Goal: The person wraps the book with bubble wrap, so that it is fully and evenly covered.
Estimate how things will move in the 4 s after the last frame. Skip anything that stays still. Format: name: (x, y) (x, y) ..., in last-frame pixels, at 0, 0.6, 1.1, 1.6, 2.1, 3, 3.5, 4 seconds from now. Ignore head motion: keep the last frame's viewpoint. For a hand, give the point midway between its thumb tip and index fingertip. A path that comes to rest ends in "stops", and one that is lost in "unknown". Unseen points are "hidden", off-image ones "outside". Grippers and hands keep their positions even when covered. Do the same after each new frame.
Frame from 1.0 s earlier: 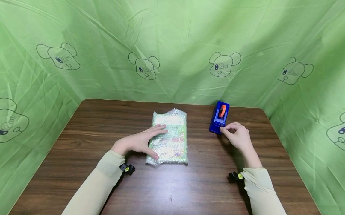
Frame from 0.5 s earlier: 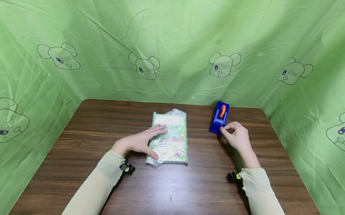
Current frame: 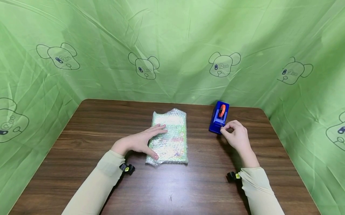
piece of clear tape: (220, 127) (220, 127) (220, 127) (221, 128) (221, 131) (218, 132) (214, 131) (208, 134)
right hand: (224, 130) (225, 131) (223, 131) (225, 131) (225, 134) (220, 133) (216, 132) (209, 136)

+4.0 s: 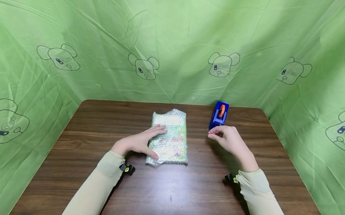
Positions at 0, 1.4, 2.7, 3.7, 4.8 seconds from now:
piece of clear tape: (208, 134) (195, 135) (176, 131) stops
right hand: (209, 136) (196, 136) (177, 134) (177, 136) (182, 132)

